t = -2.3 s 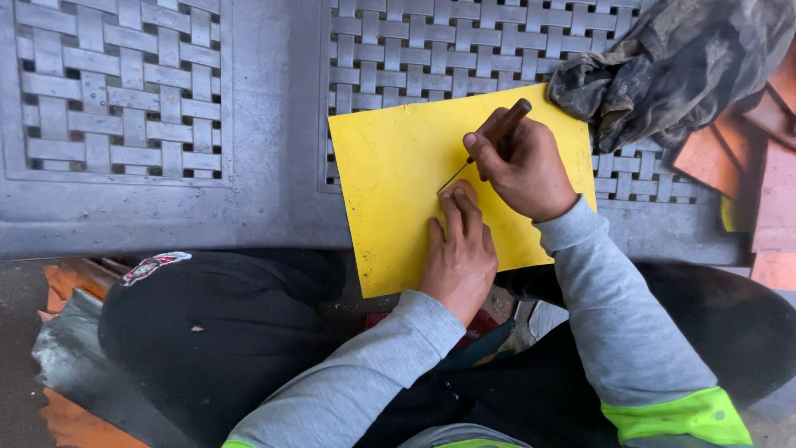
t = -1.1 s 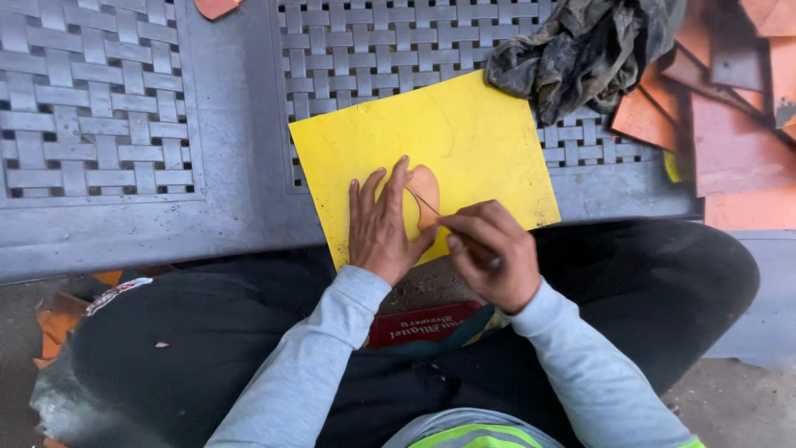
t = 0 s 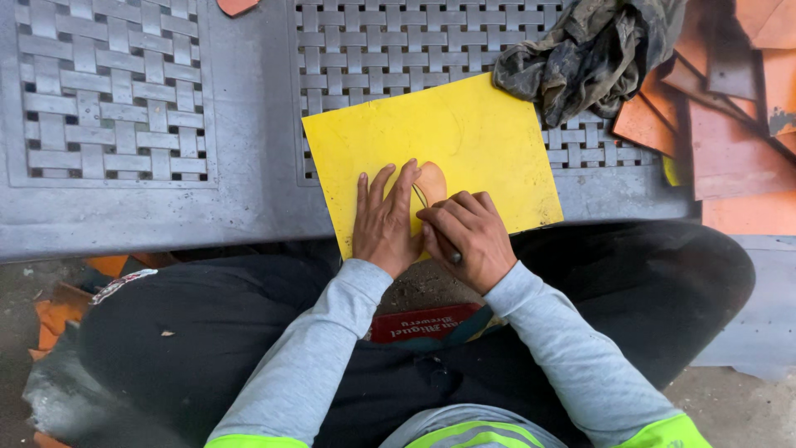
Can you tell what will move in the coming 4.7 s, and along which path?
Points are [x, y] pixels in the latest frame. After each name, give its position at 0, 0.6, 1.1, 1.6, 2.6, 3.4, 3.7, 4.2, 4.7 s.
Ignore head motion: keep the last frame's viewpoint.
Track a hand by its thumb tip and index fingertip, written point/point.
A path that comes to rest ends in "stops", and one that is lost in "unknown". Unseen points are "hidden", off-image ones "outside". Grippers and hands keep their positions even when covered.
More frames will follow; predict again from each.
wooden-handled awl: [438, 231] [437, 213] [491, 199] [461, 194] [472, 262] [451, 275] [483, 273] [554, 186] [543, 190]
curved orange template piece: [434, 190] [433, 189] [431, 191] [431, 193] [429, 192] [428, 193] [427, 193] [413, 183] [356, 176]
yellow rectangular sheet: [432, 171] [432, 171] [432, 171] [432, 171] [432, 171] [432, 171] [432, 171] [422, 170] [414, 168]
left hand: [424, 227]/[411, 161] [425, 217]/[413, 164] [431, 221]/[426, 194] [403, 213]/[425, 194] [412, 212]/[424, 195] [425, 215]/[422, 196] [424, 215]/[421, 197] [412, 218]/[406, 190] [350, 196]/[336, 171]
right hand: [427, 228]/[425, 215] [416, 209]/[432, 221] [471, 197]/[472, 199] [445, 193]/[453, 198] [462, 265]/[454, 245] [445, 284]/[436, 275] [473, 274]/[464, 267] [546, 168]/[545, 155] [530, 181]/[528, 168]

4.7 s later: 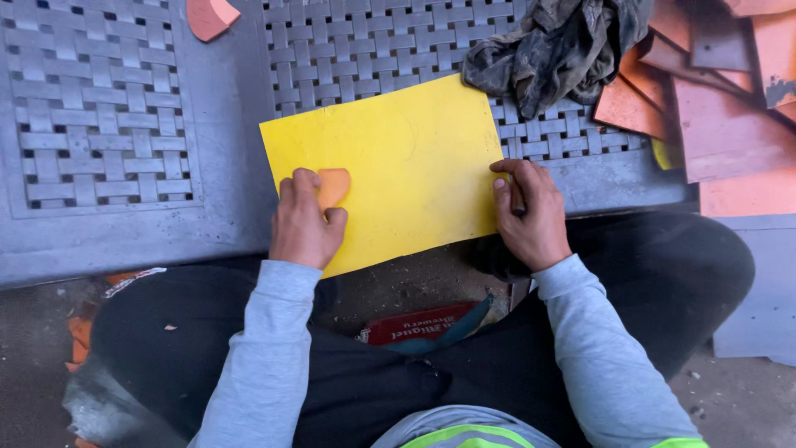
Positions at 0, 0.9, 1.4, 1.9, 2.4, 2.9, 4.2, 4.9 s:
wooden-handled awl: [515, 189] [501, 194] [461, 194] [453, 187] [452, 187] [449, 188] [462, 201] [462, 195]
curved orange template piece: [330, 188] [435, 196] [435, 202] [430, 197] stops
left hand: [330, 207]/[314, 184] [307, 190]/[264, 157] [369, 191]/[375, 163] [383, 196]/[405, 172] stops
right hand: [501, 181]/[498, 168] [491, 192]/[483, 174] [450, 240]/[443, 197] [439, 234]/[433, 196] [438, 233]/[432, 197] [437, 234]/[430, 203] [428, 234]/[432, 188] [428, 235]/[437, 187]

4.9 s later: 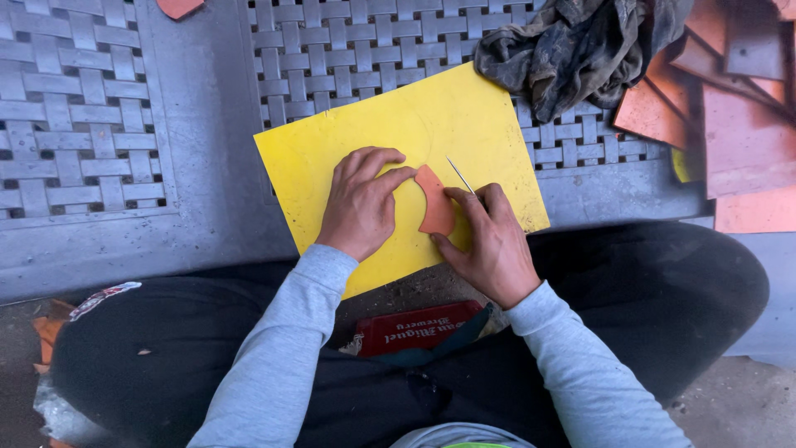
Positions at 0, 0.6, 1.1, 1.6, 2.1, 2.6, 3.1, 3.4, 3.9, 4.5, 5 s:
wooden-handled awl: [476, 199] [475, 198] [474, 196] [475, 197] [474, 196] [474, 195] [474, 194] [474, 194] [475, 188] [531, 189] [487, 183]
left hand: [385, 194]/[409, 174] [385, 194]/[409, 176] [385, 194]/[409, 177] [385, 194]/[409, 178] [386, 193]/[408, 176] [385, 194]/[408, 177] [383, 191]/[405, 168] [426, 226]/[429, 190] [431, 227]/[431, 194] [435, 230]/[428, 194] [437, 235]/[430, 195]
right hand: [438, 241]/[450, 190] [436, 242]/[448, 191] [436, 241]/[449, 192] [437, 242]/[448, 191] [436, 241]/[448, 190] [436, 240]/[448, 190] [435, 239]/[449, 190] [437, 240]/[449, 189] [447, 240]/[457, 180] [506, 180]/[482, 183] [477, 173]/[459, 169]

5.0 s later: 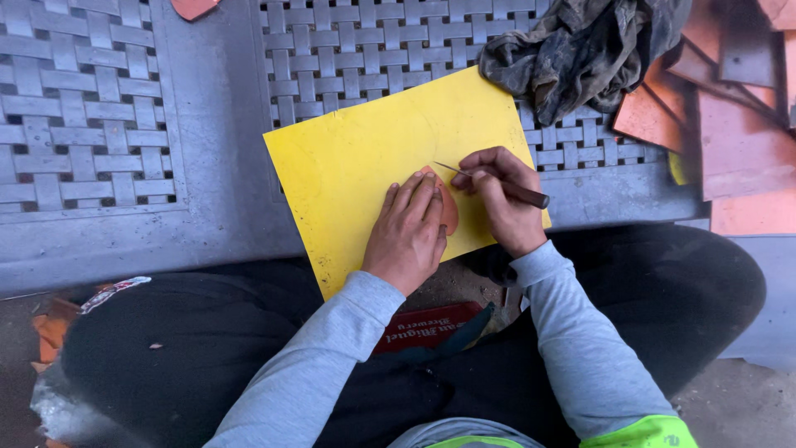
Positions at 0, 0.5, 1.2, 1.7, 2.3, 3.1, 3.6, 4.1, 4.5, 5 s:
wooden-handled awl: [493, 183] [487, 180] [502, 217] [486, 285] [473, 276] [540, 222] [480, 117] [438, 120] [434, 119] [491, 95]
curved orange template piece: [443, 200] [443, 201] [445, 200] [445, 200] [443, 202] [440, 193] [437, 191] [437, 186] stops
left hand: [442, 233]/[436, 194] [440, 234]/[436, 195] [442, 227]/[437, 191] [441, 229]/[437, 191] [443, 225]/[433, 194] [435, 215]/[436, 194] [460, 224]/[447, 197] [463, 223]/[451, 186] [463, 226]/[449, 190] [455, 220]/[449, 193]
right hand: [482, 173]/[465, 169] [474, 172]/[464, 174] [492, 206]/[480, 208] [475, 279]/[463, 270] [458, 269]/[449, 259] [515, 208]/[524, 204] [457, 125]/[461, 126] [421, 133]/[430, 131] [420, 131]/[429, 129] [469, 101]/[472, 103]

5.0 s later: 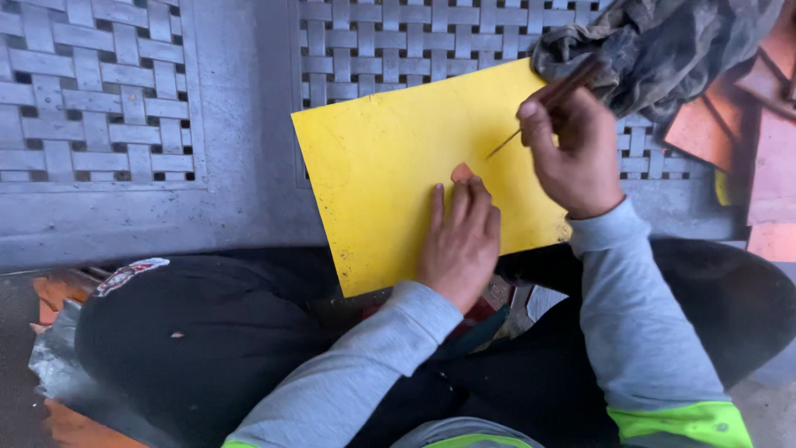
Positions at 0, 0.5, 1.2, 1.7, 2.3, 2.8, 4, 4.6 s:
wooden-handled awl: [547, 105] [553, 207] [498, 226] [479, 246] [538, 206] [503, 199] [574, 195] [593, 215]
curved orange template piece: [470, 190] [471, 201] [471, 198] [473, 194] [472, 200] [471, 196] [443, 200] [445, 195]
left hand: [486, 229]/[482, 200] [466, 229]/[455, 173] [469, 233]/[454, 157] [453, 223]/[453, 159] [465, 232]/[455, 158] [467, 232]/[458, 160] [439, 237]/[433, 210] [419, 171]/[436, 164]
right hand: [522, 108]/[525, 111] [534, 201]/[530, 195] [488, 235]/[480, 215] [462, 223]/[474, 227] [516, 202]/[516, 203] [484, 202]/[490, 205] [562, 194]/[557, 185] [574, 196]/[566, 190]

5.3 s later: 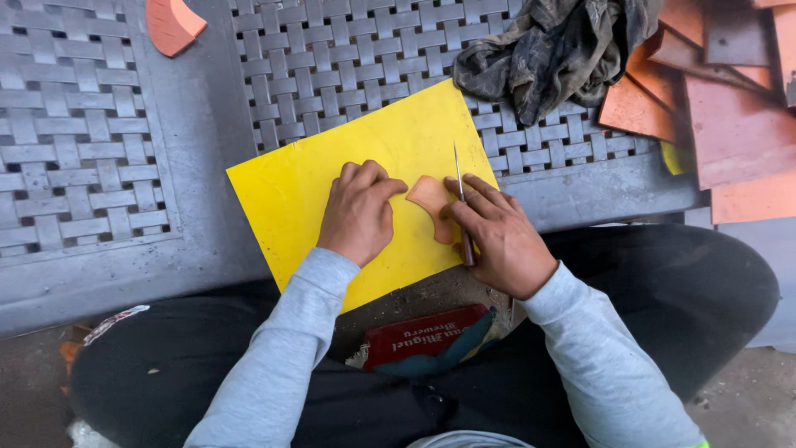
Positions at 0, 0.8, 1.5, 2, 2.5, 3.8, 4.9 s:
right hand: [470, 253]/[451, 214] [444, 246]/[442, 217] [443, 249]/[440, 219] [443, 247]/[439, 219] stops

